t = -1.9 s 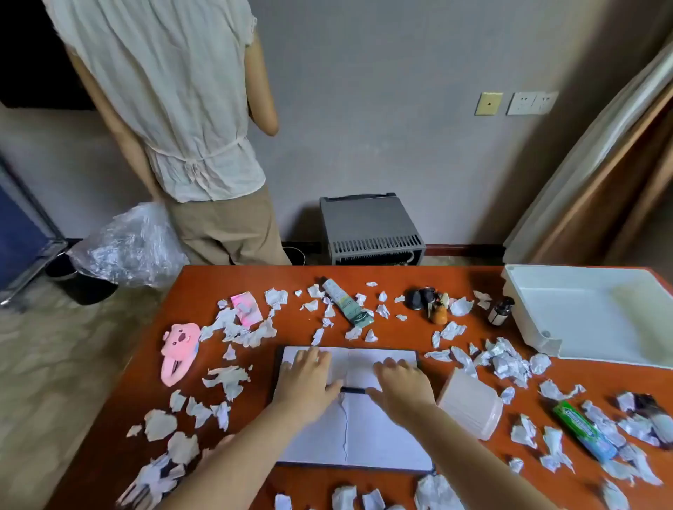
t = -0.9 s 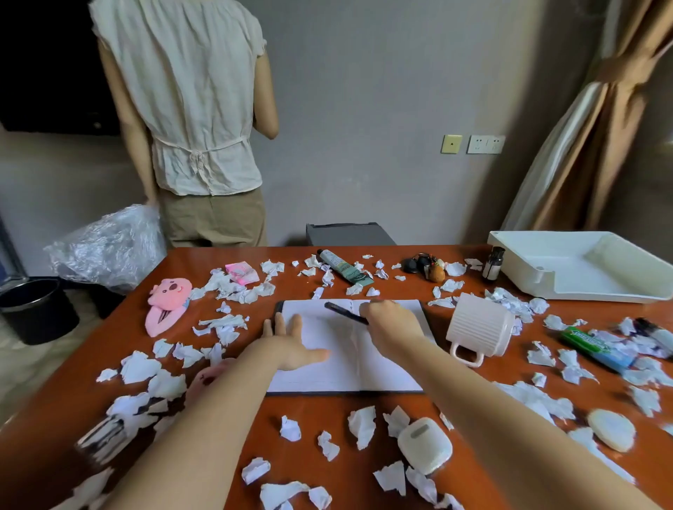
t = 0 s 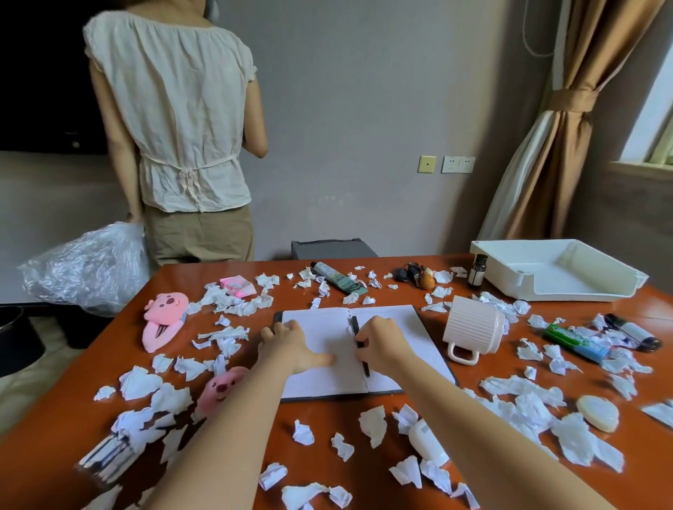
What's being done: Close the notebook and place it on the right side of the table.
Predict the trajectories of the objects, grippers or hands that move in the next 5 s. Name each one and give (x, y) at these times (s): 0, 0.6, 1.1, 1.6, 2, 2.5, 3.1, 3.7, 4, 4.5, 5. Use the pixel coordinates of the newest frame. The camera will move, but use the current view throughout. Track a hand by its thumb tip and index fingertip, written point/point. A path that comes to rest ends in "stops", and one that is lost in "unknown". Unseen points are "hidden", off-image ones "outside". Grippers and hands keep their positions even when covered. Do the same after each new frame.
black notebook: (357, 352) (376, 349) (394, 336) (379, 346) (381, 347) (381, 337) (484, 301) outside outside outside outside
left hand: (336, 355)/(290, 322) (338, 288)/(342, 281) (390, 342)/(377, 307) (384, 362)/(368, 325) (382, 356)/(339, 318) (373, 332)/(338, 293) (474, 286)/(426, 237) outside outside outside outside
right hand: (365, 347)/(359, 343) (357, 343)/(353, 344) (403, 308)/(398, 288) (395, 350)/(399, 325) (389, 353)/(394, 331) (388, 343)/(394, 323) (494, 290)/(501, 260) outside outside outside outside

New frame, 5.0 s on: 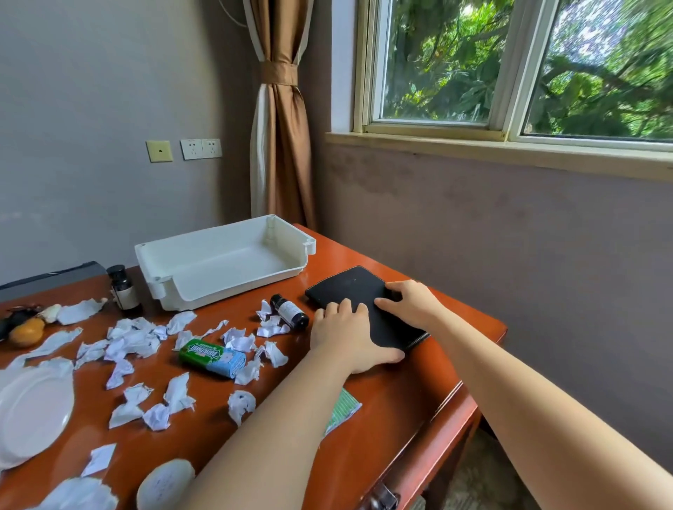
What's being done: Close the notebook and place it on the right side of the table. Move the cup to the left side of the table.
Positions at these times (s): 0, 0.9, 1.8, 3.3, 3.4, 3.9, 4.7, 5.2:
black notebook: (368, 310) (362, 285) (362, 285) (362, 285) (362, 285) (362, 285) (362, 285) hidden
pale pink ribbed mug: (23, 415) (23, 415) (23, 415) outside outside (14, 424) outside hidden
left hand: (405, 349)/(364, 298) (363, 296)/(349, 273) outside outside outside outside outside unknown
right hand: (374, 298)/(383, 305) (370, 269)/(372, 258) (113, 423)/(132, 379) outside outside/(21, 347) outside/(52, 353) outside unknown

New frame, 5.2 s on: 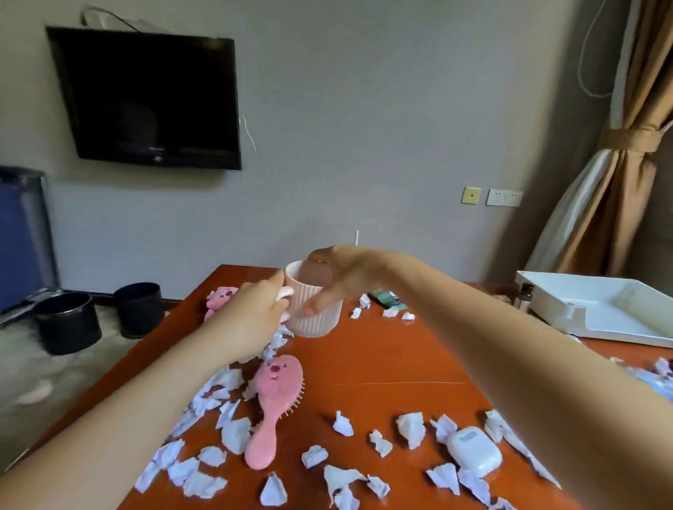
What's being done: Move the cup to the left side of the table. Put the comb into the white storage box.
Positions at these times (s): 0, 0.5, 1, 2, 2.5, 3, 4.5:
pale pink ribbed mug: (313, 299) (184, 315) (172, 322) (179, 313) stops
pink cartoon hairbrush: (276, 400) (276, 400) (276, 400) (276, 400) (279, 395) (327, 343) (498, 297)
pink plush hair clip: (220, 302) (220, 302) (220, 302) (220, 302) (220, 302) (220, 302) (445, 283)
left hand: (283, 292)/(288, 274) (149, 321)/(144, 279) (138, 329)/(126, 299) (204, 329)/(199, 291) (246, 350)/(245, 318) (250, 304)/(242, 271) (462, 278)/(448, 256)
right hand: (303, 310)/(307, 269) (177, 329)/(177, 282) (168, 328)/(156, 288) (248, 333)/(248, 313) (275, 387)/(277, 356) (325, 334)/(324, 320) (494, 280)/(487, 259)

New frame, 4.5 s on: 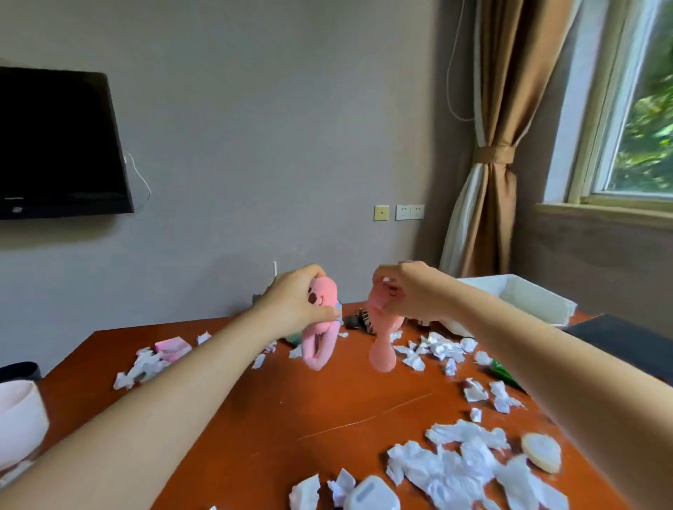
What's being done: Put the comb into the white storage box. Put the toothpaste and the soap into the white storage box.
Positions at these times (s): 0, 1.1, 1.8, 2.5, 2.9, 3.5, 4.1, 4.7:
pink cartoon hairbrush: (384, 322) (497, 290) (471, 313) (474, 307) stops
pink plush hair clip: (321, 321) (468, 280) hidden hidden (455, 308) stops
small white soap: (542, 451) (542, 451) (542, 451) (542, 451) (542, 451) (538, 451) (503, 434) (500, 431)
green and blue Doublemint tin: (505, 373) (505, 373) (505, 373) (505, 373) (505, 373) (513, 377) (508, 384) (522, 371)
left hand: (341, 311)/(327, 289) (470, 271)/(453, 265) (459, 292)/(446, 287) (480, 286)/(470, 284) (515, 339)/(505, 326) (550, 458)/(558, 439) (527, 442)/(512, 412) (515, 440)/(509, 419)
right hand: (378, 305)/(370, 284) (496, 279)/(494, 265) (475, 304)/(465, 292) (497, 299)/(493, 293) (523, 340)/(510, 330) (537, 387)/(521, 366) (517, 392)/(522, 381) (535, 380)/(538, 374)

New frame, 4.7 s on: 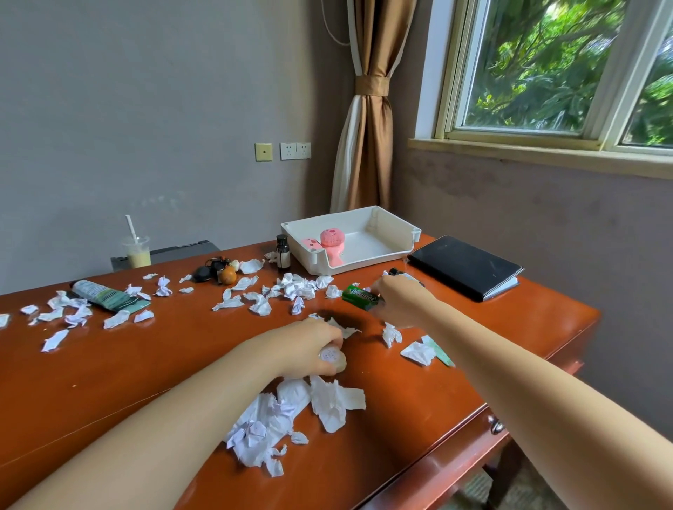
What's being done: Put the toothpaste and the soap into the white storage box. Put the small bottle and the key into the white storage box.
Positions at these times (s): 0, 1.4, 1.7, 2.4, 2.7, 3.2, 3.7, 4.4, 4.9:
small white soap: (332, 359) hidden hidden hidden (350, 259) stops
green and blue Doublemint tin: (363, 298) (360, 250) (363, 255) (358, 251) stops
green and white sachet: (440, 350) (440, 350) (440, 350) (440, 350) (440, 350) (440, 350) (447, 341) (382, 260) (380, 226)
small dark bottle with white label: (405, 281) (405, 281) (405, 281) (405, 281) (405, 281) (404, 282) (422, 280) (431, 245) (409, 222)
left hand: (341, 365)/(343, 346) (351, 259)/(347, 256) (351, 259)/(349, 252) (365, 259)/(366, 260) (410, 315)/(402, 309) (448, 335)/(427, 321) (431, 322)/(433, 325) (371, 251)/(375, 243) (362, 212)/(374, 210)
right hand: (369, 305)/(375, 298) (356, 255)/(363, 249) (361, 245)/(366, 244) (404, 248)/(399, 245) (409, 270)/(407, 260) (400, 275)/(406, 266) (418, 281)/(421, 276) (423, 237)/(428, 235) (406, 217)/(408, 210)

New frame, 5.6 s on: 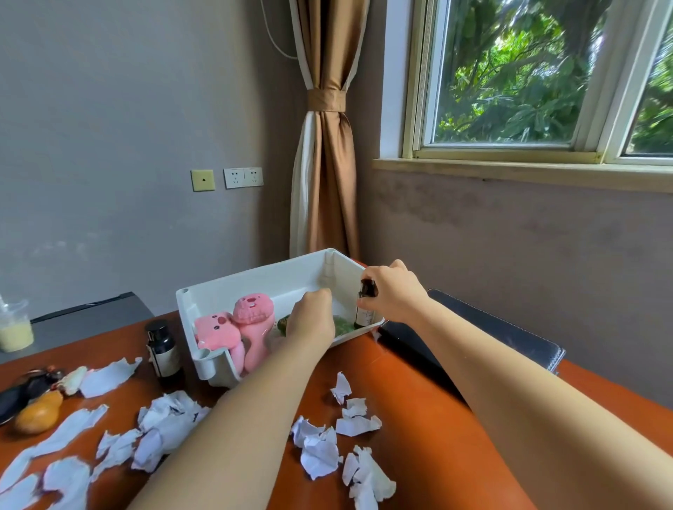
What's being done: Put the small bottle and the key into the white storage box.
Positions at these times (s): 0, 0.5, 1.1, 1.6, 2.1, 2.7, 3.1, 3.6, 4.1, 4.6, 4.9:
small dark bottle with white label: (164, 354) (164, 354) (164, 354) (164, 354) (157, 355) (166, 357) (154, 353) (200, 330) (307, 265) (322, 265) (316, 277)
key bunch with gourd charm: (32, 399) (32, 399) (32, 399) (32, 399) (48, 394) (68, 397) (22, 442) outside (212, 308) (269, 256) (254, 277)
left hand: (314, 314)/(324, 307) (339, 305)/(334, 295) (235, 349)/(246, 326) (17, 472)/(40, 437) (6, 414)/(12, 361) (10, 392)/(24, 381) outside outside (162, 239)/(165, 252) (242, 224)/(246, 228) (228, 260)/(234, 264)
right hand: (355, 296)/(361, 277) (354, 293)/(359, 269) (293, 317)/(293, 298) (148, 384)/(151, 355) (128, 357)/(127, 319) (143, 337)/(150, 326) (129, 328)/(137, 321) (176, 297)/(180, 292) (292, 228)/(292, 217) (320, 239)/(321, 237) (313, 256)/(317, 253)

